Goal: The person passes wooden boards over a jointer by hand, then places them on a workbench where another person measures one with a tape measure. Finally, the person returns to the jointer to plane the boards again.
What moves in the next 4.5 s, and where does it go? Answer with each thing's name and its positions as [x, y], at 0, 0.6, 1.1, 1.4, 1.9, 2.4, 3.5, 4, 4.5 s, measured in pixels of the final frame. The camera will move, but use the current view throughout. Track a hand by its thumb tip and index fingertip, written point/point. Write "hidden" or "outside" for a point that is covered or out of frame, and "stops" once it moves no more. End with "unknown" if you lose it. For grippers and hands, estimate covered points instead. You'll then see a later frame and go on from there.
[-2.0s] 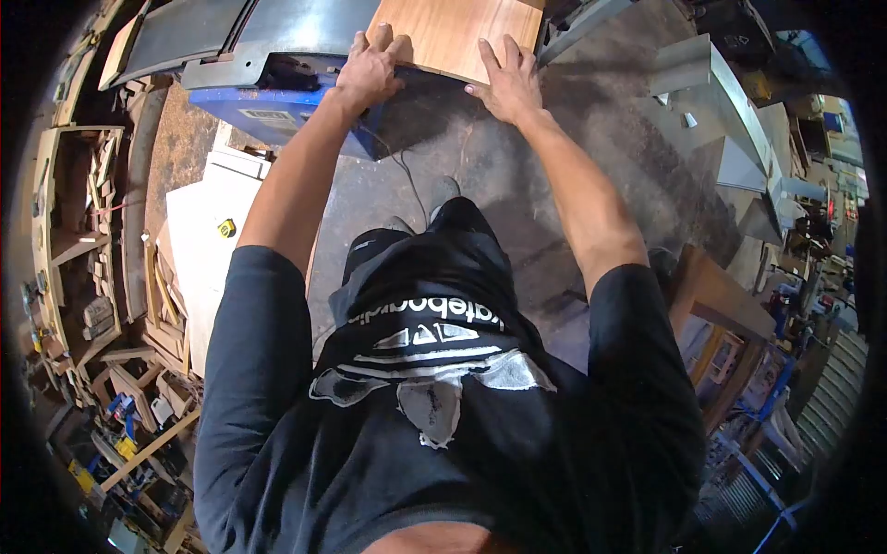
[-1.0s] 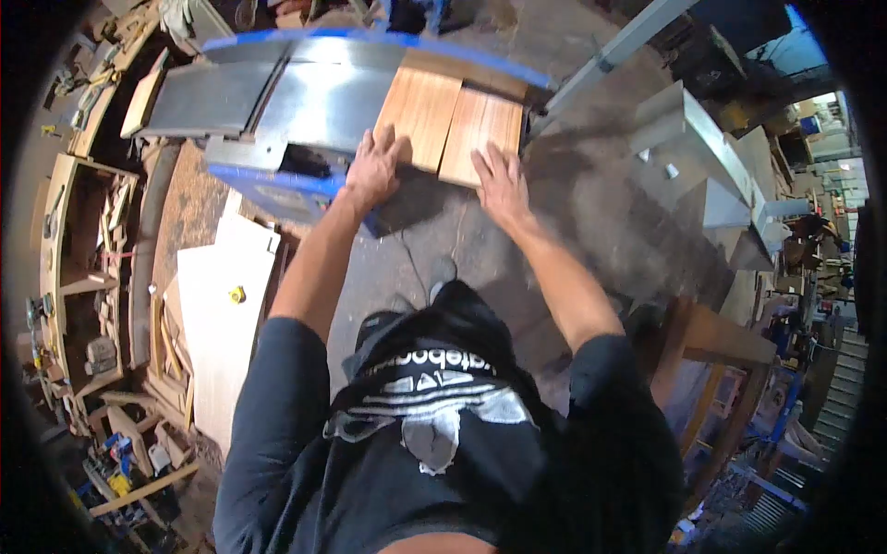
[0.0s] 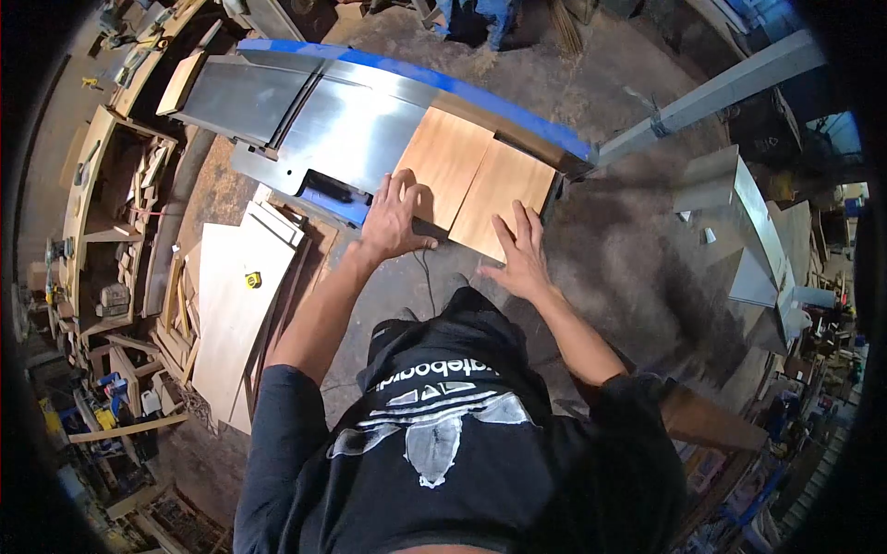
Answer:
reddish wooden board: [442, 166] [438, 165] [437, 167] [438, 168] [436, 169] [440, 167] [445, 168] [454, 181] [481, 193]
light wooden board: [503, 199] [503, 195] [502, 198] [501, 200] [503, 201] [504, 202] [506, 215] [516, 229] [547, 156]
left hand: [431, 244]/[422, 186] [434, 232]/[438, 187] [428, 236]/[438, 187] [422, 231]/[439, 186] [423, 233]/[438, 191] [457, 212]/[433, 170] [461, 218]/[446, 177] [447, 216]/[406, 179] [455, 230]/[447, 203]
right hand: [484, 265]/[497, 217] [473, 248]/[490, 202] unknown

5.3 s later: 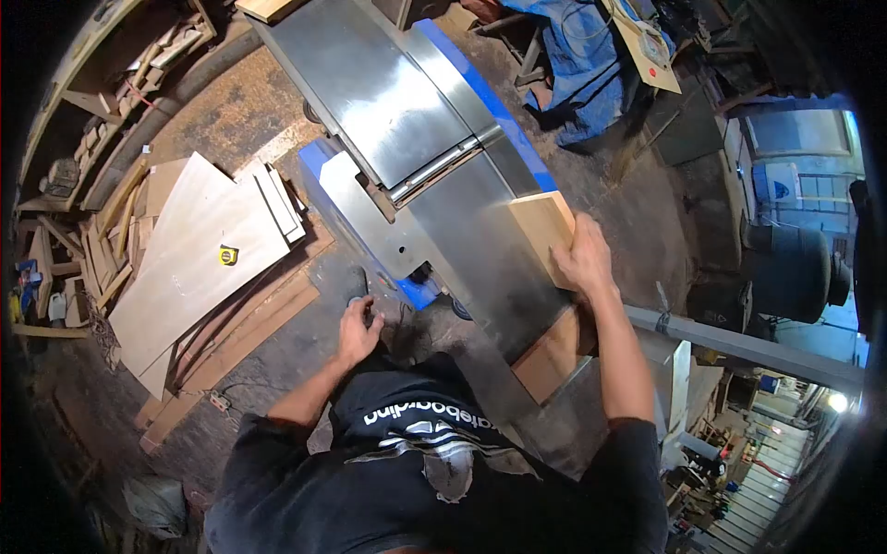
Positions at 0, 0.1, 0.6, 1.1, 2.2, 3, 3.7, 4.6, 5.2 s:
light wooden board: [547, 237] [539, 225] [521, 197] [519, 192] [516, 182] [522, 195] [517, 191] [514, 183] [506, 168]
left hand: [382, 316]/[373, 301] [378, 303]/[366, 289] [392, 286]/[376, 277] [389, 288]/[375, 278] [382, 288]/[377, 279] [388, 289]/[380, 278] [364, 295]/[352, 286] [378, 292]/[363, 280] [379, 291]/[363, 281]
right hand: [561, 247]/[576, 220] [550, 232]/[565, 202] [520, 195]/[537, 158] [519, 189]/[535, 163] [514, 185]/[538, 169] [522, 190]/[544, 168] [517, 185]/[540, 166] [513, 178]/[536, 157] [503, 161]/[526, 139]

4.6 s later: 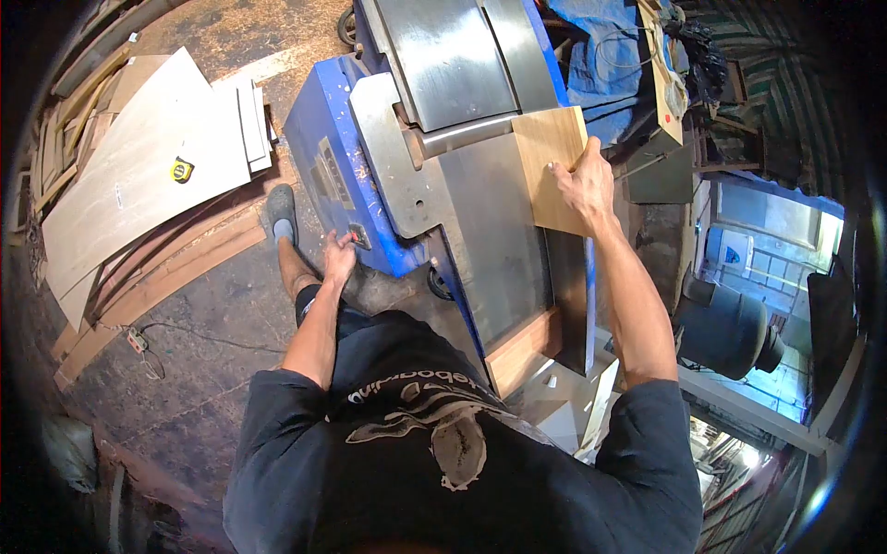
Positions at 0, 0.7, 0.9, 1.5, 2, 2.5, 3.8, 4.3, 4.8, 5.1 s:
light wooden board: [554, 169] [551, 152] [550, 145] [546, 132] [542, 115] [536, 94] [524, 54] [518, 30] outside [690, 346]
left hand: [345, 247]/[330, 230] [347, 245]/[330, 230] [346, 246]/[329, 232] [347, 244]/[332, 231] [348, 245]/[333, 233] [349, 247]/[334, 235] [353, 247]/[337, 237] [352, 263]/[343, 236] [221, 211]/[209, 194] [438, 327]/[428, 315]
right hand: [557, 164]/[583, 152] [552, 144]/[580, 132] [549, 139]/[579, 126] [547, 126]/[577, 113] [543, 106]/[572, 92] [537, 84]/[566, 70] [520, 39]/[554, 25] [508, 16]/[540, 2] outside [731, 359]/[732, 333]

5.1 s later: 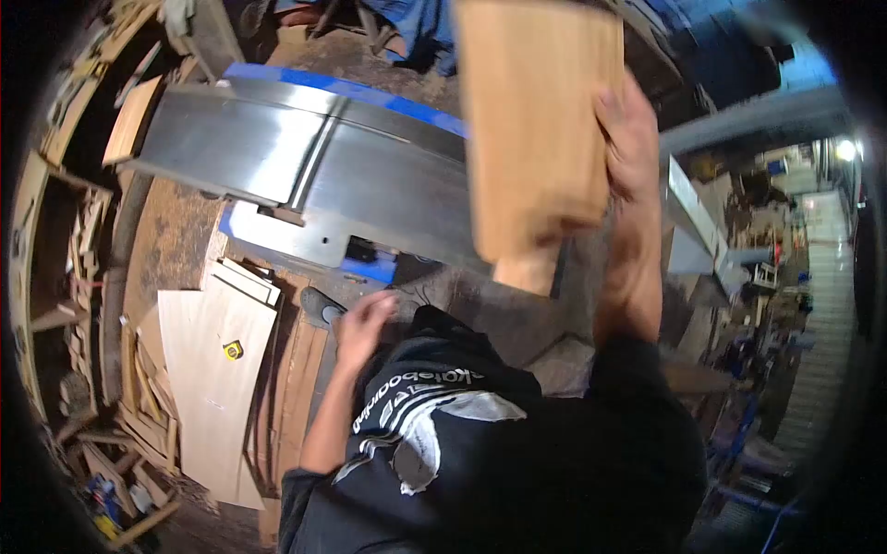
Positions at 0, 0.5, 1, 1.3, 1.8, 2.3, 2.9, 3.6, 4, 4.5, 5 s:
reddish wooden board: [527, 270] [528, 245] [440, 234] [466, 231] [494, 231] [486, 225] [492, 229] [495, 232] [484, 222] [491, 233] [492, 226]
light wooden board: [538, 125] [582, 274] [574, 287] [552, 278] [537, 247] [537, 246] [537, 246] [538, 245] [540, 248] [538, 223] [541, 218]
left hand: [387, 302]/[388, 296] [497, 272]/[494, 284] [413, 271]/[405, 271] [448, 265]/[426, 250] [476, 254]/[459, 241] [465, 250]/[447, 234] [509, 290]/[498, 247] [508, 288]/[502, 240] [498, 273]/[484, 244] [503, 307]/[491, 278] [507, 297]/[497, 260]
right hand: [599, 81]/[582, 56] [607, 261]/[601, 257] [604, 280]/[596, 277] [579, 266]/[586, 258] [555, 233]/[571, 226] [558, 231]/[572, 225] [554, 229]/[566, 221] [552, 230]/[562, 220] [551, 235]/[548, 233] [557, 221]/[561, 221] [554, 219]/[562, 213]

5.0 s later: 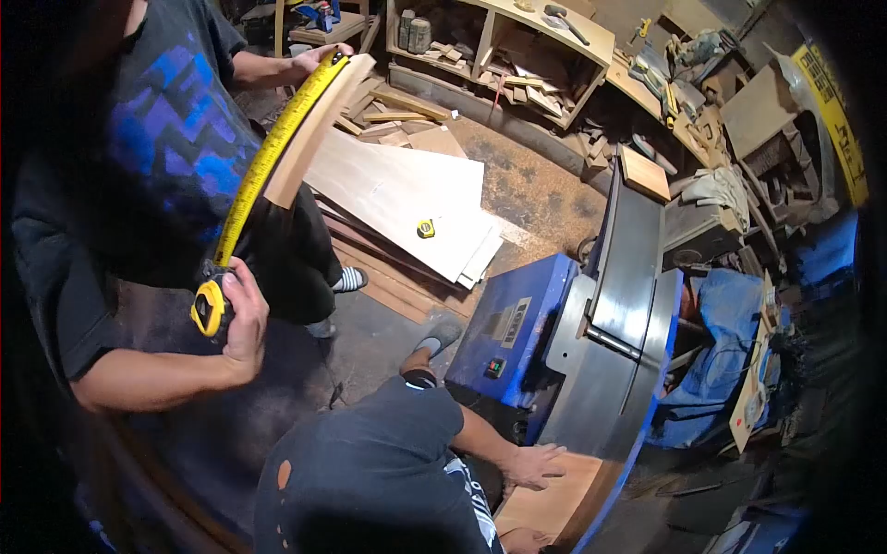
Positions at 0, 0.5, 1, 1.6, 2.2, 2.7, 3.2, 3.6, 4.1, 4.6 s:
right hand: [538, 531]/[542, 537] [569, 529]/[573, 535] [570, 533]/[574, 538] [576, 536]/[580, 540] [577, 534]/[580, 538] [573, 528]/[573, 533] [570, 516]/[568, 520] [519, 536]/[521, 541] [547, 522]/[559, 535] [548, 522]/[556, 536]

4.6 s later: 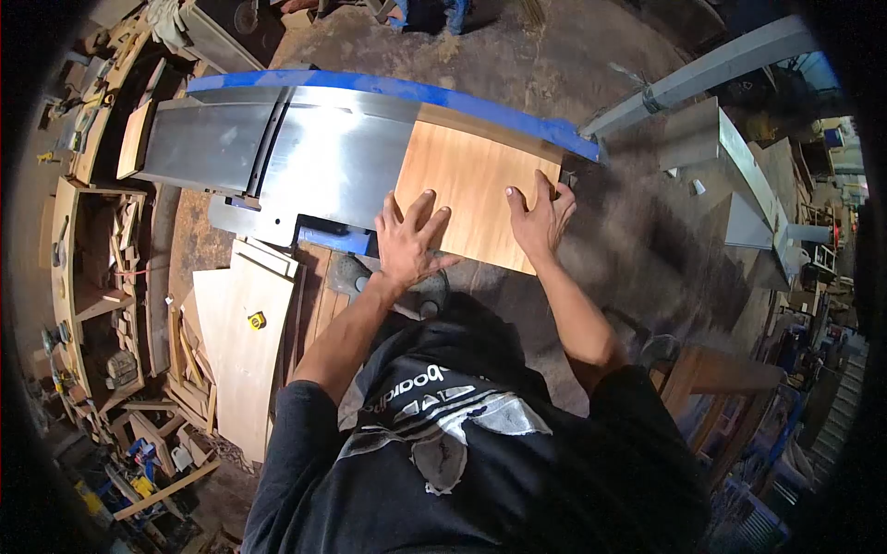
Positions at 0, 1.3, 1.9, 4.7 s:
reddish wooden board: [441, 184] [434, 190] [432, 197] [148, 161]
light wooden board: [516, 208] [511, 212] [517, 209] [372, 192]
left hand: [455, 260]/[446, 212] [440, 263]/[442, 216] [429, 271]/[411, 220] [337, 220]/[352, 198]
right hand: [510, 194]/[540, 174] [512, 194]/[541, 177] [528, 254]/[519, 260] [431, 260]/[423, 223]

